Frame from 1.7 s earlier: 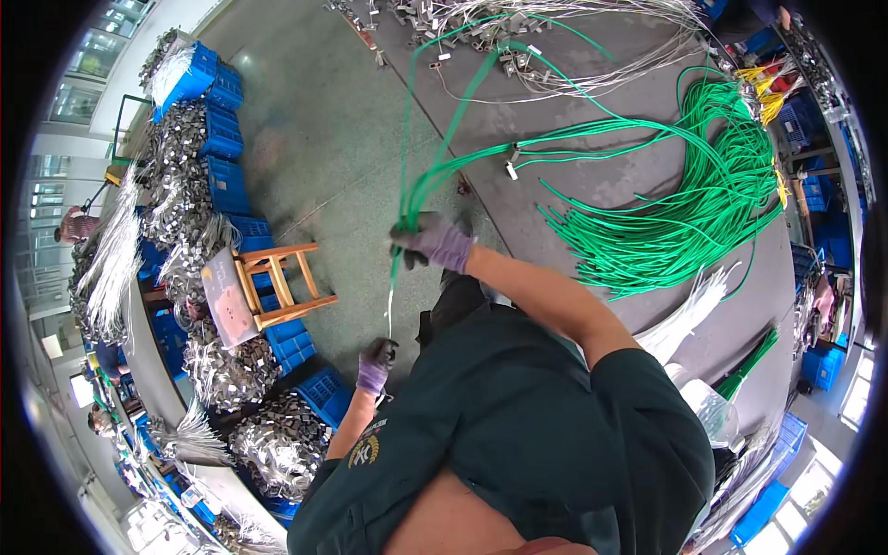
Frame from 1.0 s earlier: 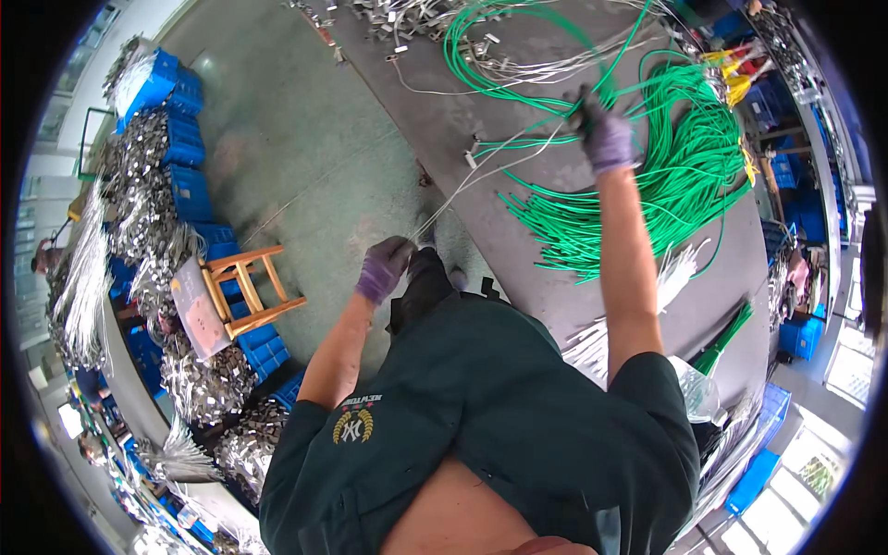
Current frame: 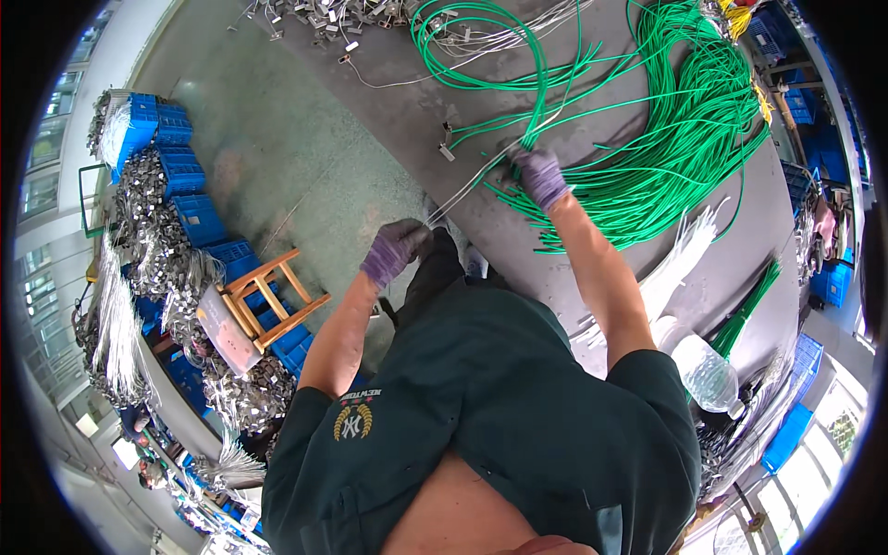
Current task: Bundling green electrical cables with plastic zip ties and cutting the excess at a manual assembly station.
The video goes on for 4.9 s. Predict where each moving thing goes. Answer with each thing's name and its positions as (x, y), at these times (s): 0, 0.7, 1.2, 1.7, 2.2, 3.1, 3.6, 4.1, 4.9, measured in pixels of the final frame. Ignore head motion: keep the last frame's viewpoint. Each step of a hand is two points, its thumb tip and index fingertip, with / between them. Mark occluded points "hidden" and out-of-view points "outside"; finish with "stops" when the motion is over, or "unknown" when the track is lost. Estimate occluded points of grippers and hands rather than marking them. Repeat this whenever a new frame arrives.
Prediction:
handful of green plastic sleeves: (520, 62) (529, 53) (522, 62) (527, 58) (526, 60) (520, 55) (519, 55) (519, 67) (546, 42)
pair of silver wires with metal end blocks: (479, 178) (479, 157) (471, 151) (470, 152) (459, 145) (457, 157) (457, 153) (470, 116) (484, 145)
left hand: (426, 232)/(428, 239) (430, 195)/(434, 204) (442, 178)/(442, 187) (453, 182)/(451, 188) (443, 180)/(444, 182) (449, 186)/(455, 167) (445, 170)/(447, 176) (432, 128)/(446, 126) (426, 201)/(425, 212)
right hand: (508, 149)/(503, 154) (545, 115)/(536, 118) (503, 135)/(501, 141) (509, 131)/(507, 138) (506, 138)/(501, 145) (518, 105)/(513, 112) (513, 109)/(500, 120) (480, 142)/(470, 154) (581, 73)/(560, 70)

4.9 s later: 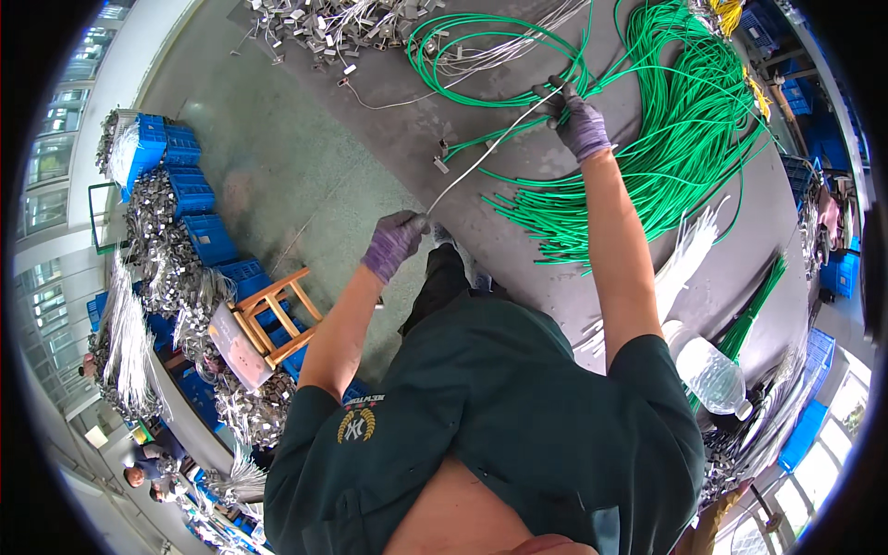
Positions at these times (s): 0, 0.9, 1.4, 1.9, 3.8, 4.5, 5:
handful of green plastic sleeves: (534, 55) (521, 57) (512, 75) (511, 85) (811, 138) (847, 276) (724, 236)
pair of silver wires with metal end blocks: (479, 161) (454, 184) (453, 191) (448, 212) (539, 99) (554, 81) (554, 81)
single silver wire with metal end block: (409, 101) (409, 101) (409, 101) (409, 101) (409, 101) (446, 92) (501, 47)
left hand: (425, 218)/(426, 228) (401, 265)/(409, 266) (423, 235)/(431, 238) (439, 229)/(440, 234) (489, 161)/(485, 138) (408, 116)/(412, 110) (459, 67)/(461, 62)
right hand: (570, 83)/(549, 82) (539, 86)/(529, 87) (517, 136)/(511, 121) (488, 166)/(483, 174) unknown

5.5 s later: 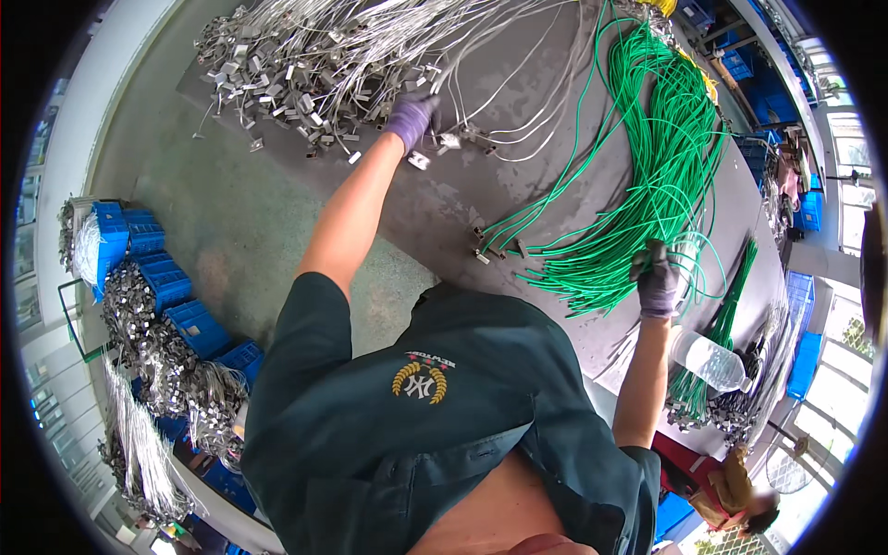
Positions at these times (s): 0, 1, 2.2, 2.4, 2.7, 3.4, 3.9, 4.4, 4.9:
handful of green plastic sleeves: (687, 243) (649, 247) (558, 211) (553, 204) (548, 204) (519, 183) (526, 162) (498, 205) (503, 208)
pair of silver wires with metal end blocks: (493, 49) (457, 68) (445, 81) (443, 101) (440, 112) (398, 261) (398, 315) (406, 315) (406, 294)
left hand: (443, 98)/(441, 102) (465, 171)/(430, 165) (396, 164)/(412, 168) (394, 186)/(410, 186) (425, 204)/(436, 200) (383, 385)/(377, 382) (399, 451)/(389, 447) (417, 387)/(394, 370) (403, 338)/(403, 335)
right hand: (666, 248)/(649, 242) (610, 268)/(599, 269) (480, 209)/(468, 216) (462, 203)/(455, 215) (458, 208)/(456, 215) (426, 171)/(415, 176) (431, 139)/(426, 147) (408, 222)/(403, 229) (414, 219)/(409, 224)

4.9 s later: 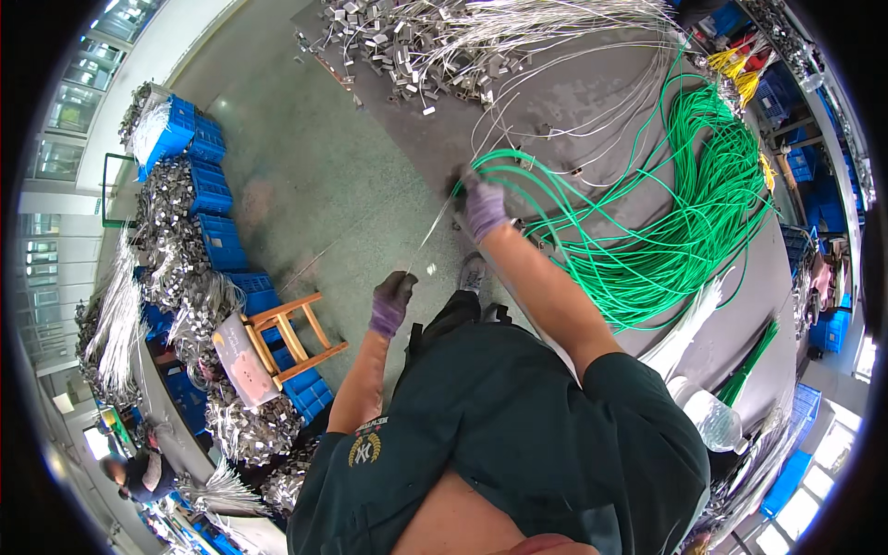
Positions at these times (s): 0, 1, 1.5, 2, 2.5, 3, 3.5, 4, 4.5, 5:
handful of green plastic sleeves: (544, 183) (643, 132) (642, 138) (629, 150) (638, 148) (636, 148) (611, 178) (596, 200) (631, 163) (637, 157)
pair of silver wires with metal end blocks: (433, 229) (499, 181) (506, 178) (482, 173) (501, 161) (504, 162) (492, 174) (482, 196) (488, 186) (487, 178)
green plastic sleeve: hidden hidden hidden (577, 81) (584, 93) (588, 95) (599, 91) (594, 126) (614, 98) (624, 97)
left hand: (413, 281)/(414, 281) (440, 245)/(441, 241) (447, 236)/(447, 232) (443, 211)/(445, 208) (447, 208)/(448, 205) (454, 205)/(455, 201) (462, 195)/(462, 200) (452, 214)/(450, 218) (446, 222)/(447, 226) (432, 228)/(436, 232)
right hand: (463, 166)/(457, 171) (586, 93)/(573, 96) (591, 105)/(578, 108) (549, 145)/(551, 139) (598, 110)/(587, 111) (591, 113)/(578, 118) (514, 152)/(510, 154) (496, 179)/(490, 189) (547, 142)/(544, 152) (561, 126)/(556, 127)

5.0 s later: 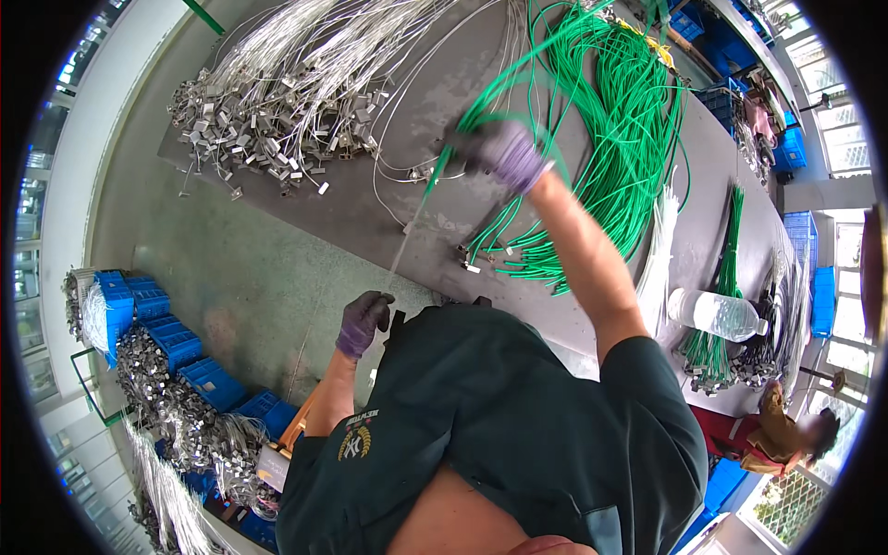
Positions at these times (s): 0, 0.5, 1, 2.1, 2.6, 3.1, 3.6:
handful of green plastic sleeves: (541, 139) (520, 142) (525, 125) (547, 61) (544, 131) (529, 137) (576, 84)
pair of silver wires with metal end blocks: (409, 233) (399, 236) (415, 235) (412, 230) (424, 258) (420, 249) (429, 226)
green plastic sleeve: (499, 80) (484, 89) (494, 90) (473, 85) (502, 123) (491, 126) (506, 115)
left hand: (386, 301)/(392, 300) (378, 300)/(383, 303) (389, 280)/(393, 284) (392, 275)/(398, 276) (399, 304)/(402, 309) (399, 289)/(403, 294) (404, 266)/(405, 275)
right hand: (452, 149)/(448, 150) (437, 187)/(427, 180) (432, 179)/(432, 188) (501, 77)/(499, 77) (479, 169)/(475, 172) (459, 174)/(454, 178) (527, 84)/(520, 87)

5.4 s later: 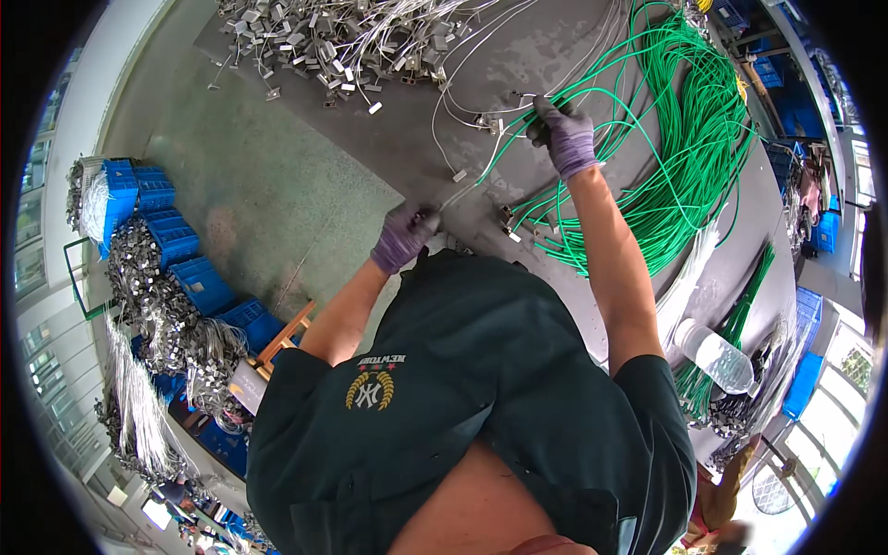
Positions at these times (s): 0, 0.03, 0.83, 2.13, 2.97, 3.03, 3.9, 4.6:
handful of green plastic sleeves: (617, 118) (617, 117) (617, 127) (614, 141) (655, 197) (662, 204) (656, 210) (727, 260)
pair of silver wires with metal end blocks: (475, 185) (471, 184) (481, 158) (496, 157) (531, 98) (531, 98) (536, 97) (581, 131)
green plastic sleeve: (569, 86) (568, 85) (564, 39) (552, 72) (558, 80) (558, 80) (551, 72) (579, 114)
left hand: (437, 217)/(437, 208) (432, 213)/(433, 207) (455, 161)/(460, 160) (470, 185)/(478, 187) (556, 179)/(560, 177) (564, 179)/(563, 176) (491, 158)/(476, 146) (500, 161)/(480, 131)
right hand: (539, 99)/(535, 109) (536, 101)/(531, 110) (538, 144)/(535, 160) (515, 154)/(508, 167) (644, 243)/(624, 245) (647, 252)/(627, 251) (681, 265)/(658, 265) (699, 281)/(691, 267)

